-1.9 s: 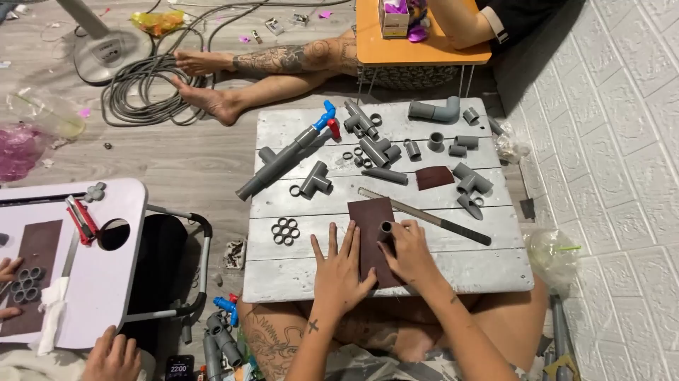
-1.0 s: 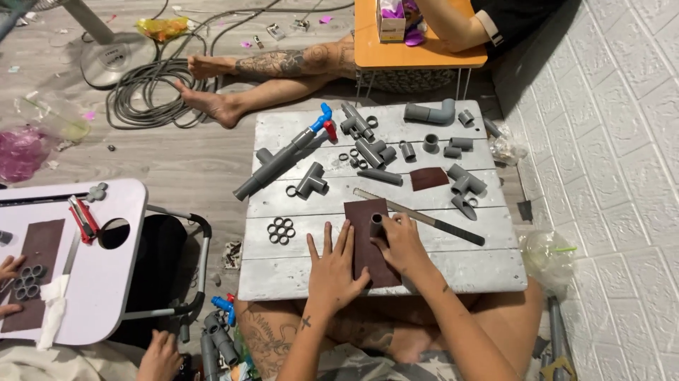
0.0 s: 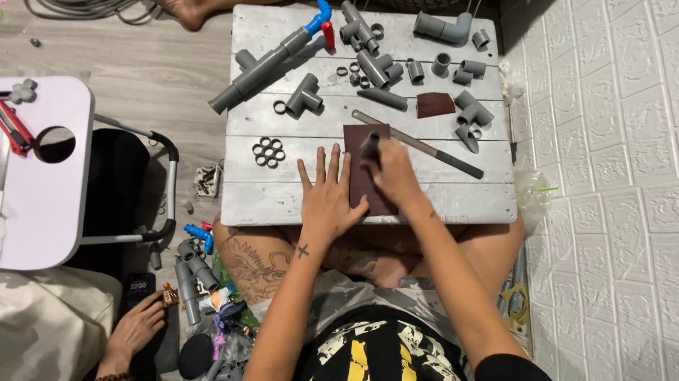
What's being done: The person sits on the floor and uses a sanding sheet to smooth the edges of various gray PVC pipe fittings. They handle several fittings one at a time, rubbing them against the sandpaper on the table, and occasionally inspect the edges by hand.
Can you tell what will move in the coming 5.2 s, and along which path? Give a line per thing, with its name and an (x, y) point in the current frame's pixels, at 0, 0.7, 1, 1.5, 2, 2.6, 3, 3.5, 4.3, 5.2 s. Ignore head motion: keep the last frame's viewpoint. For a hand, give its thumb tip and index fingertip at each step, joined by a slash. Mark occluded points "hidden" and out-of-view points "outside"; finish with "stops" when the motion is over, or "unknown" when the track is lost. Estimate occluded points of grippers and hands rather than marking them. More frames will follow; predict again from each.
short straight gray PVC pipe: (370, 146) (391, 144) (390, 129) (419, 182) (405, 158) (365, 72) (384, 74) (386, 81) (381, 80) (373, 91)
small brown sandpaper piece: (435, 104) (435, 104) (435, 104) (435, 104) (435, 104) (432, 113) (421, 65) (420, 66) (423, 64) (403, 60)
left hand: (365, 199)/(348, 155) (365, 199)/(348, 154) (366, 199)/(350, 154) (317, 176)/(333, 172) (399, 173)/(400, 129) (372, 68)/(373, 69) (390, 76)/(396, 58) (397, 82)/(401, 59) (387, 78)/(394, 61) (383, 83)/(388, 75)
right hand: (360, 164)/(367, 147) (375, 161)/(387, 151) (377, 142)/(387, 136) (408, 198)/(401, 183) (408, 162)/(389, 158) (435, 127)/(434, 108) (403, 70)/(414, 62) (414, 78)/(410, 64) (422, 74)/(414, 61) (408, 73)/(399, 58)

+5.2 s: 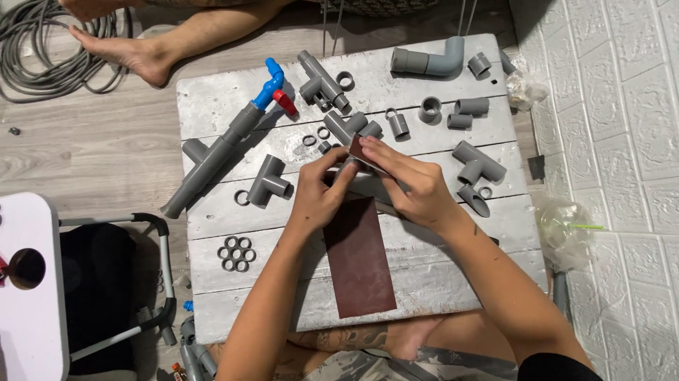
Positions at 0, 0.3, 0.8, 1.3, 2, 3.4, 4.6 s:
small brown sandpaper piece: (366, 155) (358, 152) (358, 155) (388, 138) (357, 151) (363, 151) (368, 153)
left hand: (353, 164)/(359, 150) (366, 172)/(366, 180) (358, 170)/(363, 166) (355, 164)/(361, 150) (356, 164)/(365, 153) (355, 163)/(365, 149) (374, 172)/(374, 156)
right hand: (377, 164)/(359, 154) (369, 172)/(354, 150) (371, 184)/(354, 154) (404, 150)/(380, 124) (376, 169)/(356, 149) (380, 169)/(358, 150) (374, 161)/(357, 159)

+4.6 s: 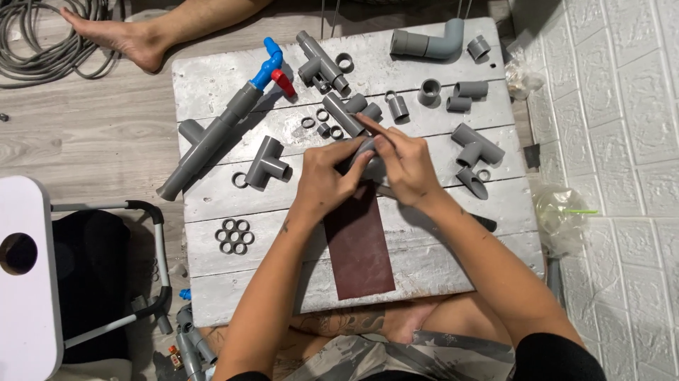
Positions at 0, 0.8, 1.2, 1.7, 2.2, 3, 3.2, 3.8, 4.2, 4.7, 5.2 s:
short straight gray PVC pipe: (353, 157) (343, 144) (345, 148) (344, 149) (345, 151) (347, 156) (349, 158) (341, 151) (336, 147) (342, 152) (344, 151)
left hand: (374, 152)/(374, 136) (357, 141)/(353, 123) (361, 145)/(358, 126) (361, 149)/(360, 134) (363, 149)/(364, 135) (369, 151)/(367, 141) (367, 154)/(367, 145) (362, 143)/(362, 140) (351, 138)/(353, 126) (364, 145)/(367, 138) (362, 143)/(367, 131)
right hand: (375, 138)/(357, 138) (378, 139)/(370, 126) (377, 139)/(369, 162) (375, 137)/(378, 174) (376, 139)/(379, 176) (383, 152)/(352, 115) (383, 153)/(354, 115) (385, 153)/(353, 116) (387, 155)/(353, 119) (396, 148)/(362, 114) (377, 145)/(358, 121)

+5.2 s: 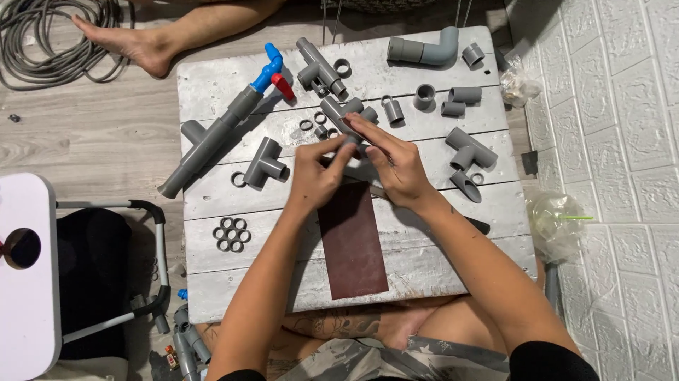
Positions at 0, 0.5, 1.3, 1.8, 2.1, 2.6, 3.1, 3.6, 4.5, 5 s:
short straight gray PVC pipe: (338, 152) (340, 154) (345, 160) (349, 171) (343, 163) (350, 173) (346, 163) (345, 171) (341, 159) (351, 173)
small brown sandpaper piece: (355, 127) (355, 127) (357, 132) (350, 138) (355, 134) (351, 143) (356, 133) (352, 139) stops
left hand: (357, 144)/(361, 133) (355, 142)/(365, 139) (353, 144)/(353, 170) (358, 152)/(358, 174) (350, 143)/(351, 164) (360, 152)/(355, 175) (351, 147)/(355, 164) (353, 148)/(353, 167) (359, 152)/(363, 153) (374, 166)/(370, 175)
right hand: (369, 145)/(351, 122) (373, 146)/(351, 124) (379, 150)/(352, 131) (377, 155)/(348, 137) (382, 152)/(353, 133) (379, 160)/(349, 140) (383, 153)/(354, 132) (379, 154)/(349, 135) (373, 156)/(349, 135) (368, 162)/(344, 138)

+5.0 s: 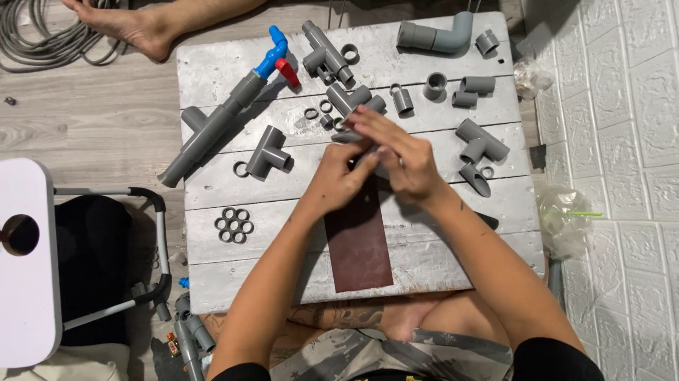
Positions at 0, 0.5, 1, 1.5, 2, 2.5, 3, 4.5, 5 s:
short straight gray PVC pipe: (358, 162) (341, 145) (316, 122) (305, 122) (316, 121) (341, 138) (343, 143) stops
small brown sandpaper piece: (359, 127) (363, 115) (365, 124) (361, 129) (365, 122) (360, 114) (352, 119) (345, 114) (346, 114)
left hand: (381, 156)/(377, 165) (362, 133)/(366, 148) (341, 117)/(340, 108) (347, 118)/(338, 111) (346, 116)/(334, 89) (351, 124)/(357, 147) (359, 129)/(351, 163) (361, 131)/(362, 155) (362, 130)/(361, 157)
right hand: (377, 151)/(352, 126) (392, 136)/(361, 114) (384, 117)/(360, 119) (374, 134)/(359, 115) (381, 129)/(364, 115) (383, 129)/(364, 114) (382, 128)/(357, 120) (367, 135)/(349, 115) (368, 138)/(351, 119)

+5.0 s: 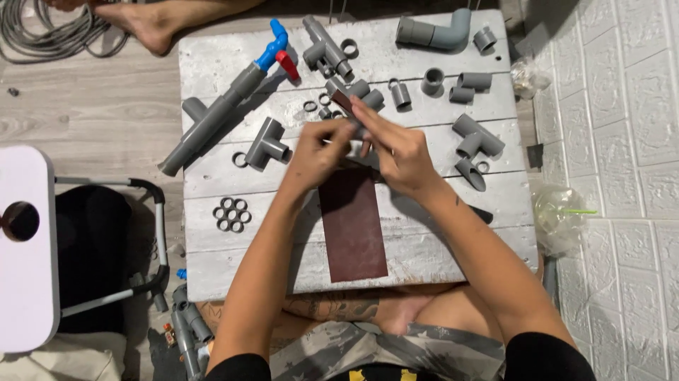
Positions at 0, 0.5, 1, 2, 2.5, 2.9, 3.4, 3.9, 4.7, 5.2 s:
short straight gray PVC pipe: (339, 137) (339, 135) (333, 137) (337, 129) (325, 118) (326, 121) (323, 119) (323, 122) (327, 122) (334, 125)
small brown sandpaper piece: (346, 105) (347, 103) (348, 105) (365, 109) (365, 108) (366, 109) (362, 116) (362, 112) (366, 109) (366, 106)
left hand: (362, 121)/(360, 148) (360, 121)/(353, 156) (355, 125)/(357, 140) (351, 126)/(360, 122) (350, 121)/(349, 102) (354, 121)/(353, 109) (352, 116)/(348, 107) (355, 119)/(353, 109) (355, 118)/(352, 107) (360, 121)/(359, 112)
right hand: (368, 129)/(351, 109) (370, 131)/(352, 110) (374, 132)/(355, 110) (377, 125)/(362, 101) (373, 134)/(364, 95) (372, 132)/(365, 94) (368, 137)/(361, 100) (372, 131)/(363, 97) (366, 125)/(359, 141) (374, 126)/(368, 141)

